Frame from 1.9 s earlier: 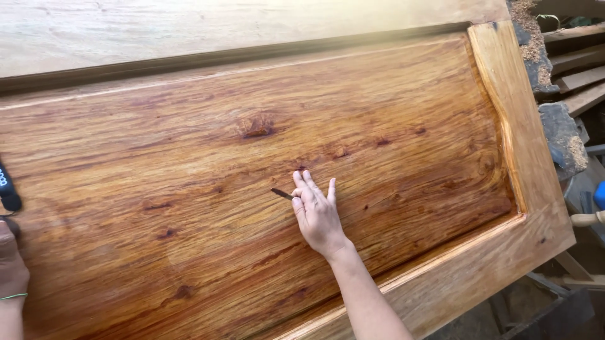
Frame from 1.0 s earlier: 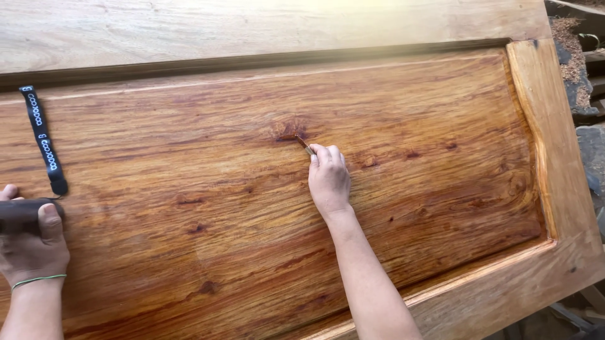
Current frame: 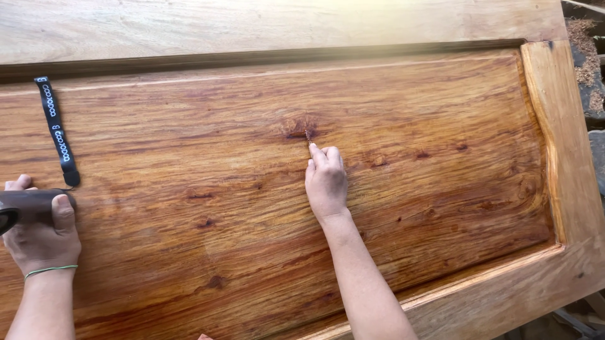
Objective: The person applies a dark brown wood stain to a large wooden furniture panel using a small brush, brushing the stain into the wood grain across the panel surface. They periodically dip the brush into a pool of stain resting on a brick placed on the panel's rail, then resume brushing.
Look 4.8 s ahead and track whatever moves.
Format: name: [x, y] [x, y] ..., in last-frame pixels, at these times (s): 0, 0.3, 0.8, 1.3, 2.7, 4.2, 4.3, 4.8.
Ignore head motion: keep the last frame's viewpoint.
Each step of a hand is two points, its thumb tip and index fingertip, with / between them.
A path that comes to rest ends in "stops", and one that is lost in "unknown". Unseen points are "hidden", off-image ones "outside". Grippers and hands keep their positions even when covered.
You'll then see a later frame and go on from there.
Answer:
small thin wooden stain brush: [309, 141] [302, 143] [304, 140] [304, 138] [302, 146] [315, 144] [307, 144] [296, 143]
right hand: [313, 161]/[313, 145] [306, 164]/[304, 147] [310, 161]/[308, 145] [312, 157]/[307, 142] [305, 164]/[304, 150] [318, 160]/[317, 146] [312, 161]/[310, 148] [303, 163]/[300, 148]

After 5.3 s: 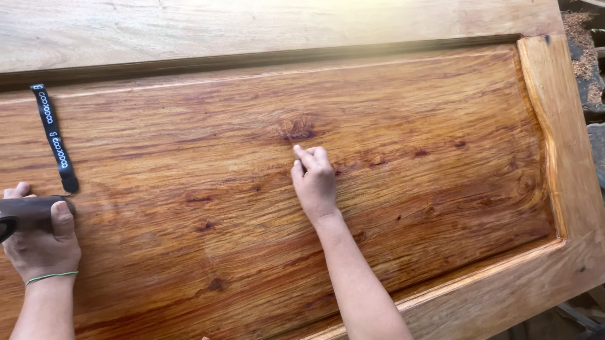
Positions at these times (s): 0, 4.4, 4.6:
small thin wooden stain brush: [291, 142] outside outside
right hand: [299, 161]/[294, 147] outside outside

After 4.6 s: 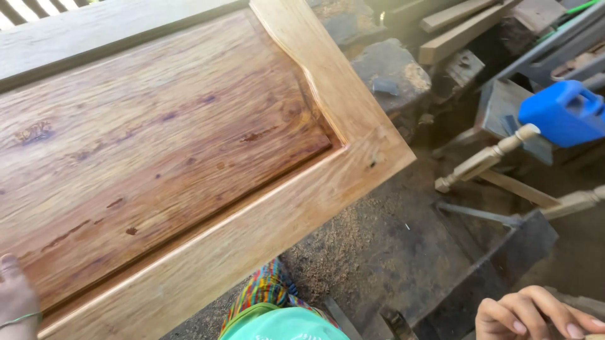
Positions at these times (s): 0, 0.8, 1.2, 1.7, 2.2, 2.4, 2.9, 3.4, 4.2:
small thin wooden stain brush: [471, 302] [323, 172] [300, 144] [300, 134] [294, 133] [291, 133] [287, 135] [280, 138] [289, 136]
right hand: [588, 324]/[597, 322] [315, 166]/[313, 152] [301, 148]/[299, 136] [303, 144]/[302, 130] [296, 144]/[295, 130] [293, 144]/[293, 131] [290, 146]/[287, 134] [282, 150]/[279, 137] [290, 146]/[288, 134]

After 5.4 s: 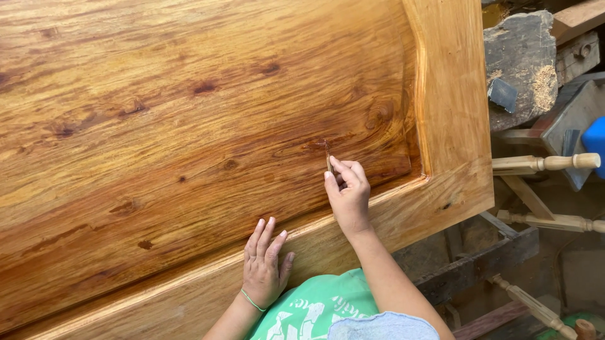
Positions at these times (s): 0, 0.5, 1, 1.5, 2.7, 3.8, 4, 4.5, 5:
small thin wooden stain brush: [329, 160] [313, 161] [309, 164] [308, 165] [332, 160] [342, 172] [345, 172] [340, 158] [339, 159]
right hand: [326, 175]/[328, 158] [314, 176]/[314, 160] [308, 178]/[308, 162] [307, 180]/[307, 164] [333, 173]/[334, 157] [342, 173]/[340, 159] [345, 173]/[343, 158] [347, 169]/[343, 154] [342, 173]/[342, 157]

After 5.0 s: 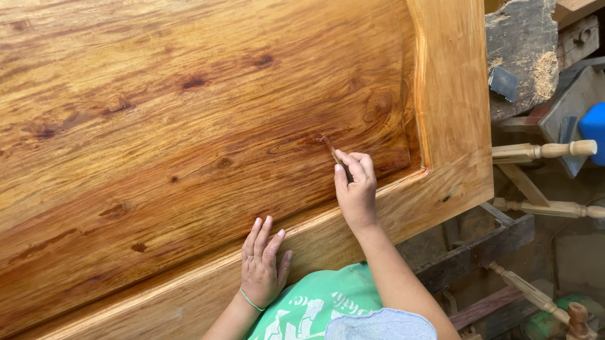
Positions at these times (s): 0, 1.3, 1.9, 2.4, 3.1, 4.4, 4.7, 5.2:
small thin wooden stain brush: [334, 153] [333, 156] [327, 157] [325, 157] [320, 160] [333, 157] [321, 159] [322, 159]
right hand: [337, 167]/[337, 152] [335, 169]/[335, 154] [331, 170]/[330, 154] [330, 170]/[329, 155] [323, 173]/[322, 159] [334, 170]/[335, 155] [322, 173]/[323, 157] [323, 174]/[324, 158]

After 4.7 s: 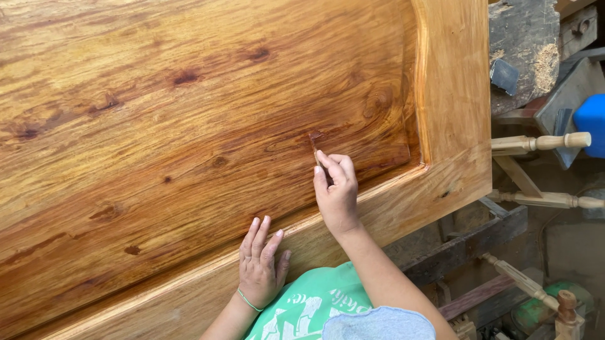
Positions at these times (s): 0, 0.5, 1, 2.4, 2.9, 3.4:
small thin wooden stain brush: [316, 154] [316, 153] [315, 157] [328, 155] [314, 158] [322, 155]
right hand: [317, 168]/[317, 152] [318, 169]/[318, 153] [317, 172]/[317, 156] [331, 168]/[331, 154] [319, 172]/[317, 158] [327, 169]/[325, 154]

